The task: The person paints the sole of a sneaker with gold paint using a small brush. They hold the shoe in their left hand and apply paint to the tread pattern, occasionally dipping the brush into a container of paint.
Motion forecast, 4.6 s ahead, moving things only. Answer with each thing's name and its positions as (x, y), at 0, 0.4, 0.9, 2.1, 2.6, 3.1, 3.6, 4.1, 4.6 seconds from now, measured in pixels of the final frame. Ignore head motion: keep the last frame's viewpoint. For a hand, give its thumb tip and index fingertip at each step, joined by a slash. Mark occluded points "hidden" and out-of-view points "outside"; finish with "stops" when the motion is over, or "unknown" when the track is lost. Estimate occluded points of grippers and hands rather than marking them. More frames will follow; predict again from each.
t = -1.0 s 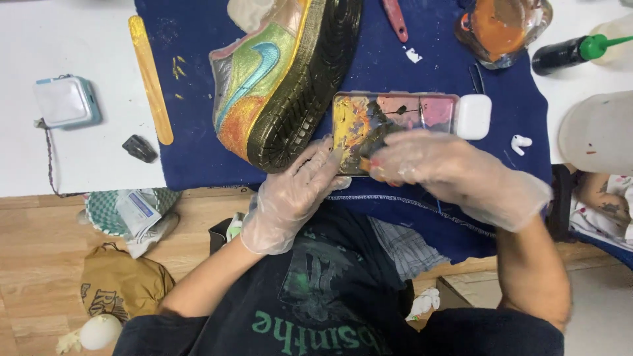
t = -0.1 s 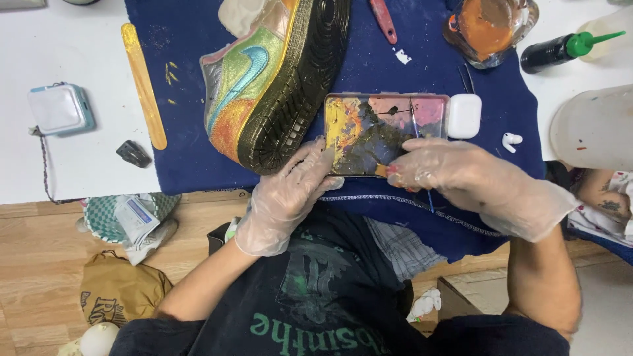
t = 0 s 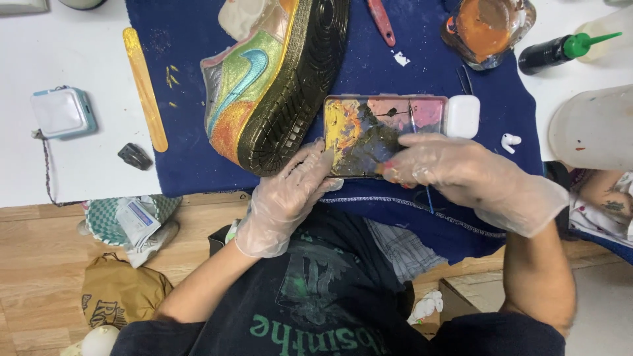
small orange paint applicator with a dark tip: (381, 168) (378, 143) (375, 134) (379, 127) (381, 135) (389, 167) (398, 156) (400, 148) (397, 169)
right hand: (418, 181)/(392, 181) (414, 159)/(387, 159) (396, 157)/(381, 165) (390, 157)/(382, 152) (406, 154)/(388, 158) (411, 177)/(391, 179) (406, 177)/(393, 172) (410, 175)/(401, 164) (424, 184)/(399, 185)

